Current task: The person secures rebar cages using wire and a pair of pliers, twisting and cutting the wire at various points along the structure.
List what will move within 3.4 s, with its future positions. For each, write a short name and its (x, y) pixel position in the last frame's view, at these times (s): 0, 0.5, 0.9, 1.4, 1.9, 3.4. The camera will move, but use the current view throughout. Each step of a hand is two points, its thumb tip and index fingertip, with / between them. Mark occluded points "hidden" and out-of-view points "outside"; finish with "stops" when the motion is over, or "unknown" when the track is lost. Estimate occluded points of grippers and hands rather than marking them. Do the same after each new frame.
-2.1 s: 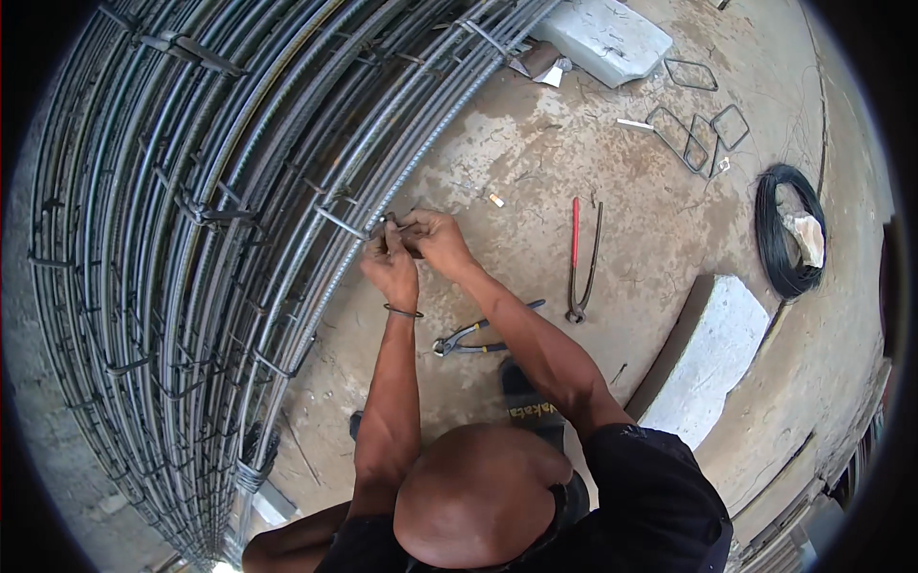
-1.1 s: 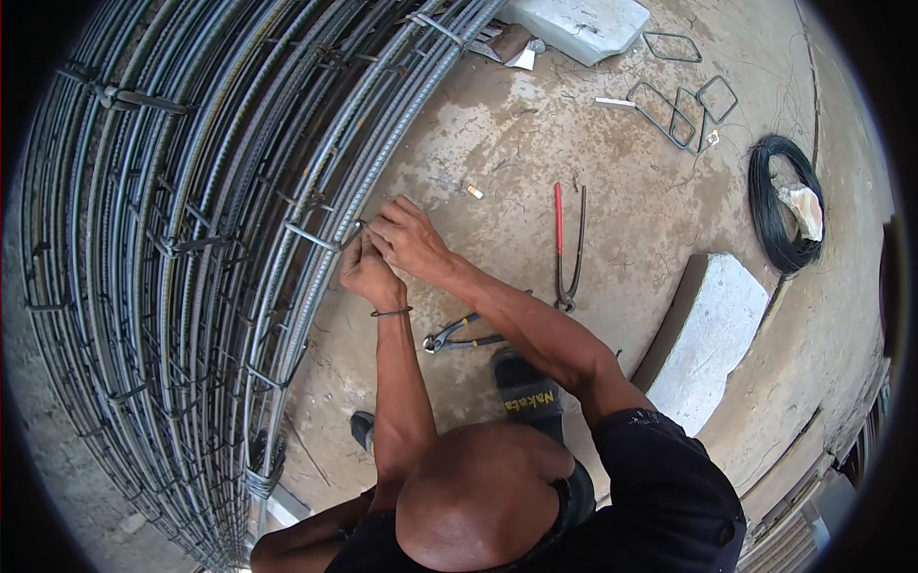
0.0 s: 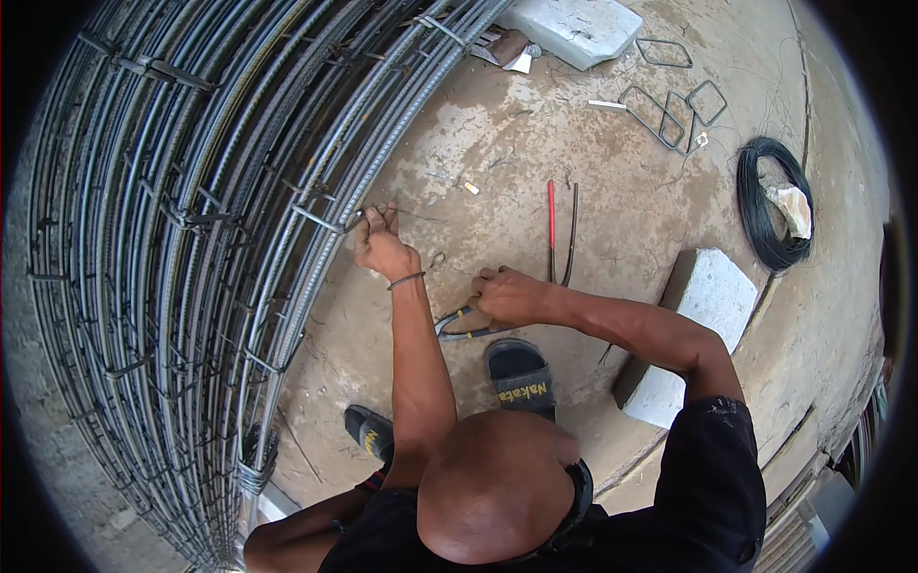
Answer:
blue and yellow handled pliers: (468, 321) (465, 324) (423, 216) (419, 215) (414, 218) (424, 222)
length of thin tie wire: (390, 213) (373, 216) stops
left hand: (370, 210)/(375, 206) (365, 214)/(369, 205) (373, 224)/(373, 216) (370, 229)/(369, 216) (385, 225)/(371, 215) (405, 190)/(416, 205)
right hand: (495, 312)/(485, 304) (511, 333)/(498, 328) (477, 243)/(442, 215) (462, 238)/(432, 204) (460, 237)/(422, 213) (461, 252)/(472, 227)

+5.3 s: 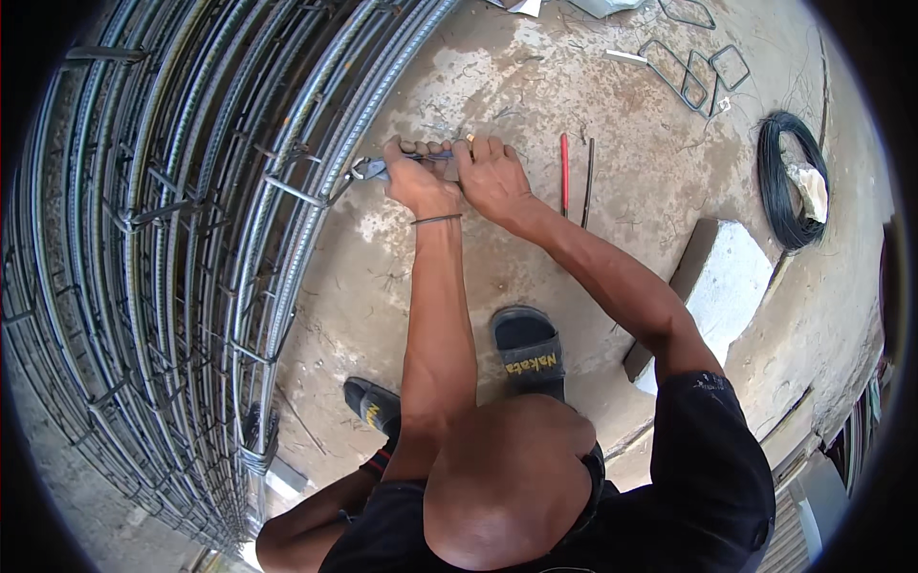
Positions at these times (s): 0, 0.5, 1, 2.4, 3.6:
blue and yellow handled pliers: (416, 163) (415, 158) (424, 187) (461, 169) (490, 157)
length of thin tie wire: (351, 176) (345, 177) (344, 181) (369, 188) (393, 272)
left hand: (394, 137)/(408, 149) (377, 138)/(393, 139) (381, 154)/(387, 180) (371, 182)/(379, 184) (410, 275)/(422, 276)
right hand: (465, 173)/(470, 149) (469, 158)/(474, 150) (463, 214)/(465, 199) (489, 202)/(492, 202) (437, 275)/(395, 260)

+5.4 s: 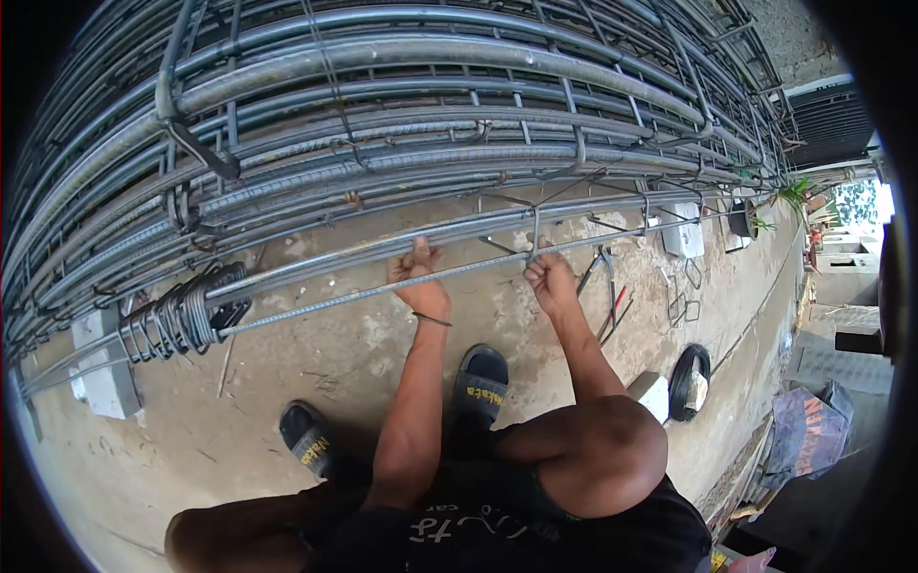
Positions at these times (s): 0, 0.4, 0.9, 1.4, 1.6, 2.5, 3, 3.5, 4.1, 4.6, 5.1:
length of thin tie wire: (420, 255) (422, 255) (431, 250) (433, 250) (437, 248) (449, 247) (467, 244) (475, 242) (466, 248) (477, 251) (472, 258)
left hand: (419, 239)/(415, 241) (410, 236)/(412, 240) (409, 232)/(413, 236) (406, 231)/(415, 244) (410, 229)/(417, 246) (409, 232)/(418, 248) (457, 244)/(443, 233) (458, 234)/(448, 221) (449, 241)/(449, 230) (461, 245)/(461, 241) (470, 257)/(466, 250)
right hand: (539, 242)/(532, 246) (509, 223)/(508, 231) (523, 254)/(515, 245) (503, 239)/(486, 230) (507, 238)/(487, 227) (489, 237)/(486, 228) (479, 232)/(489, 220) (500, 239)/(505, 231) (500, 237)/(501, 231) (499, 243)/(497, 245) (479, 259)/(471, 244)

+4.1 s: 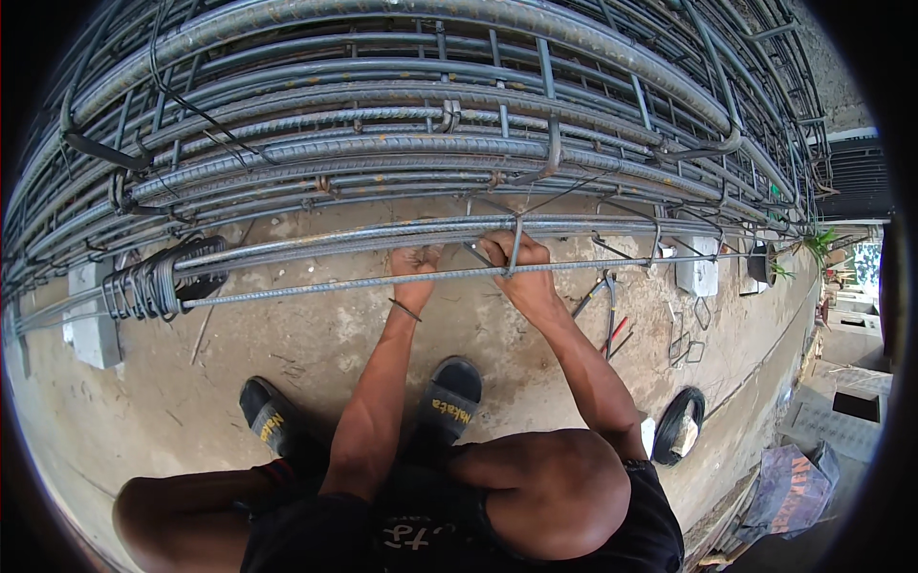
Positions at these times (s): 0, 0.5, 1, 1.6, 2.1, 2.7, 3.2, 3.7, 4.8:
blue and yellow handled pliers: (602, 295) (602, 295) (602, 295) (602, 295) (602, 295) (602, 295) (602, 295) (598, 295) (489, 290)
length of thin tie wire: (453, 252) (465, 258) (460, 264) (437, 253) (442, 259) (433, 261) (430, 255) (429, 252) (437, 243)
left hand: (438, 243)/(440, 231) (450, 249)/(450, 245) (456, 263)/(453, 255) (439, 245)/(437, 234) (430, 247)/(428, 227) (424, 247)/(423, 240) (431, 246)/(423, 240) (440, 240)/(438, 236) (445, 260)/(448, 240)
right hand: (490, 246)/(492, 240) (489, 252)/(487, 254) (468, 266)/(461, 249) (445, 250)/(436, 250) (457, 270)/(457, 255) (447, 261)/(444, 246) (447, 253)/(437, 255) (579, 302)/(607, 305) (489, 318)/(509, 289)

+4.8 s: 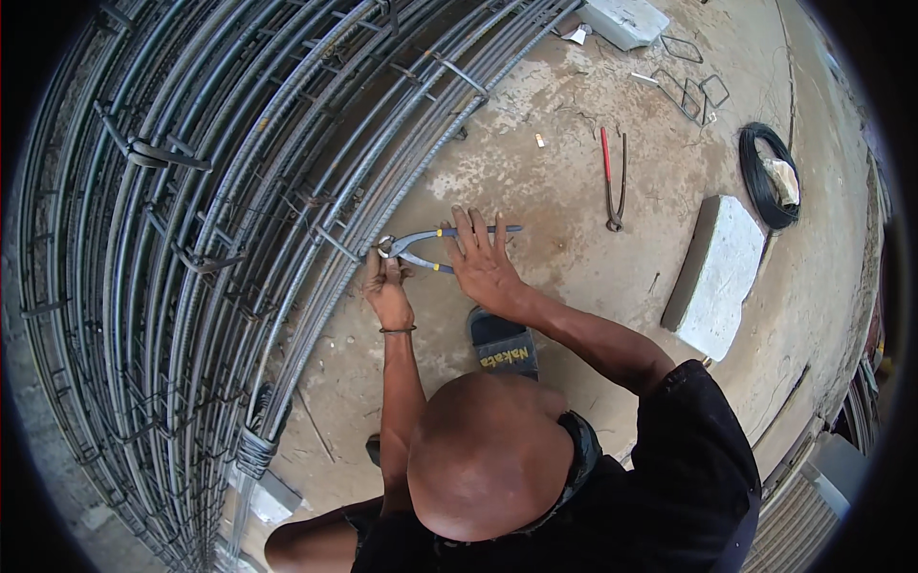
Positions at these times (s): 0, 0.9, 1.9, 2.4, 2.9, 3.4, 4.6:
length of thin tie wire: (376, 252) (370, 252) (357, 252) (367, 250) (362, 253) (367, 247) (371, 249)
left hand: (392, 256)/(383, 240) (381, 256)/(393, 238) (405, 228)/(411, 245) (408, 230)/(418, 242) (404, 231)/(413, 236) (389, 225)/(399, 226) (393, 223)/(412, 218)
right hand: (463, 261)/(452, 226) (454, 265)/(449, 257) (465, 279)/(473, 271) (460, 286)/(467, 280) (461, 277)/(466, 272) (457, 262)/(468, 245) (455, 245)/(460, 247)

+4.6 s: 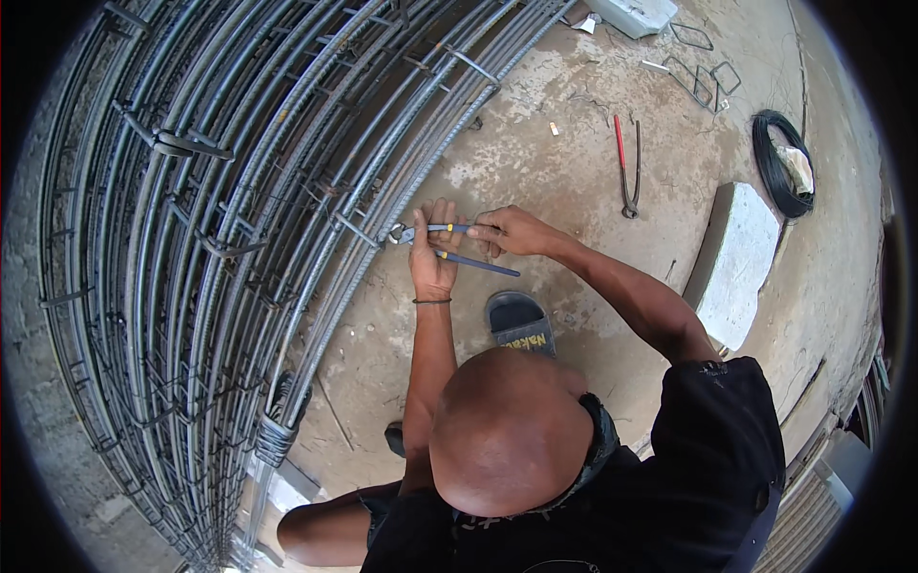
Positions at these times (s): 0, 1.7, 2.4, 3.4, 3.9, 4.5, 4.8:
length of thin tie wire: (389, 239) hidden hidden hidden outside (258, 562) (272, 536)
left hand: (410, 214)/(428, 208) (361, 455)/(344, 447) (366, 459)/(367, 453) outside outside (240, 543)/(244, 538) (263, 532)/(263, 524)
right hand: (471, 234)/(477, 236) (498, 200)/(494, 177) (420, 355)/(401, 338) outside (241, 535)/(241, 516) (263, 565)/(265, 568) (281, 547)/(279, 546)

